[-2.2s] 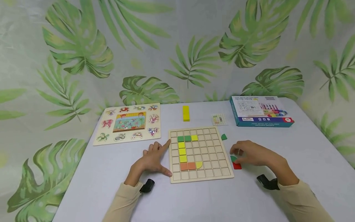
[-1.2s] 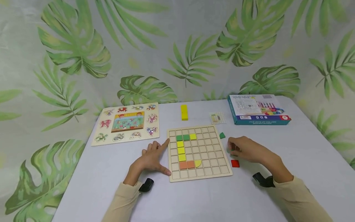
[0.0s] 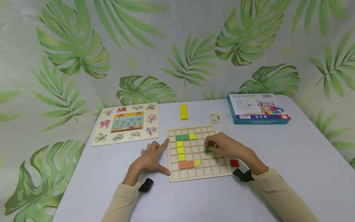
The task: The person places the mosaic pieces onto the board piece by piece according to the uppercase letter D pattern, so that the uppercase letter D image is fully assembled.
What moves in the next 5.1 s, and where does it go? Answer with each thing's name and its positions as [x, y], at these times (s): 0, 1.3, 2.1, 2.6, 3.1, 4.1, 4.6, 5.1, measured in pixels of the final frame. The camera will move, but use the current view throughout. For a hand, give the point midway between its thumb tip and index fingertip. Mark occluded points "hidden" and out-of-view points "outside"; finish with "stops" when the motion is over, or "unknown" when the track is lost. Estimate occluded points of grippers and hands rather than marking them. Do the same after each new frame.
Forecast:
green quarter-circle mosaic piece: [207, 150] [203, 156] stops
red square mosaic piece: [235, 163] [235, 163] [235, 163] [235, 163] [235, 163] [234, 163] [233, 161] [215, 152]
right hand: [209, 150] [204, 156] [204, 154] [213, 156] [230, 160] [232, 163] [232, 161] [216, 152]

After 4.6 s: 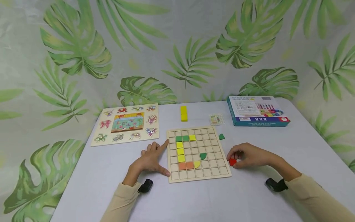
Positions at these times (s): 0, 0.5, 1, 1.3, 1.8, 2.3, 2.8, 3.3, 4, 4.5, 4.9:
red square mosaic piece: [232, 162] [215, 153] [203, 150] stops
green quarter-circle mosaic piece: [221, 137] [221, 137] [221, 137] [221, 137] [221, 137] [221, 137] [221, 136] [222, 137] [219, 137] [217, 136] [212, 136]
right hand: [232, 162] [216, 153] [203, 152] [204, 152] [205, 148] [213, 137] [220, 137] [221, 138] [224, 137] [218, 135] [214, 136]

